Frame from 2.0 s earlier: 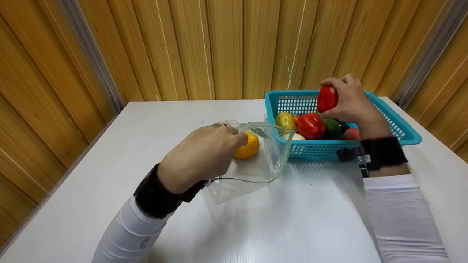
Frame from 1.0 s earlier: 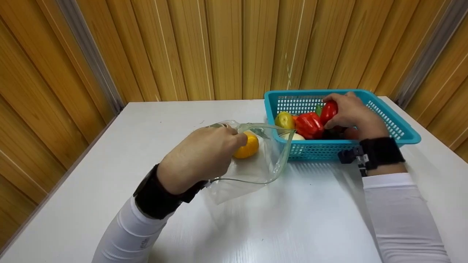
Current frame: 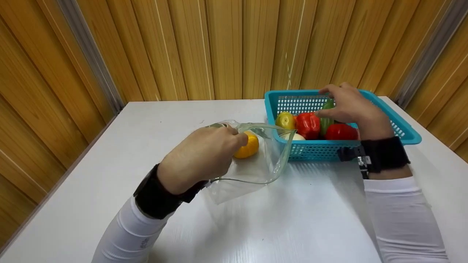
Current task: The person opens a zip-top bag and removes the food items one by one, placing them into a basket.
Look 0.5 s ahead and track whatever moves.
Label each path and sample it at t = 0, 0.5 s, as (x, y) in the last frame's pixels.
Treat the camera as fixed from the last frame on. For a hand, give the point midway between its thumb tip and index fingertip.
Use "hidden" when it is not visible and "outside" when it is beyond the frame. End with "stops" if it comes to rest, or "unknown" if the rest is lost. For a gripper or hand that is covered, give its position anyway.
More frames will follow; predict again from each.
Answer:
right hand: (320, 105) (313, 99)

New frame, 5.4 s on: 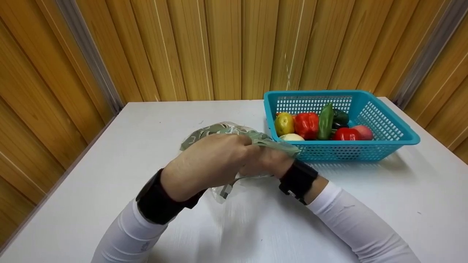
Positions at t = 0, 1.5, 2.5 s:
right hand: (234, 156) (257, 174) unknown

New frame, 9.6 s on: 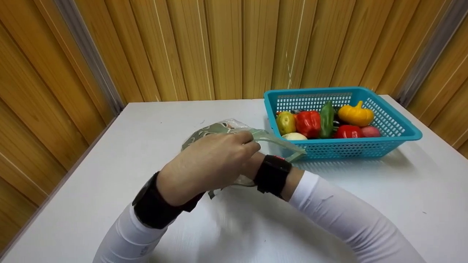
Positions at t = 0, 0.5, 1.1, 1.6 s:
clear zip-top bag: (238, 128) (243, 127) (237, 166) hidden
left hand: (247, 164) (245, 160) (238, 151) unknown

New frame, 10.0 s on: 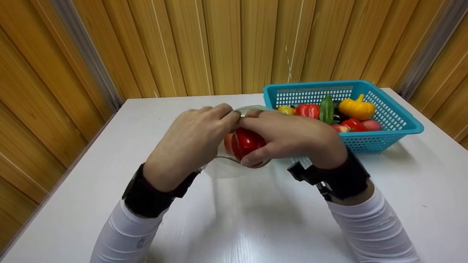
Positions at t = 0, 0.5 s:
shiny red apple: (249, 145) (265, 141)
right hand: (241, 149) (257, 149)

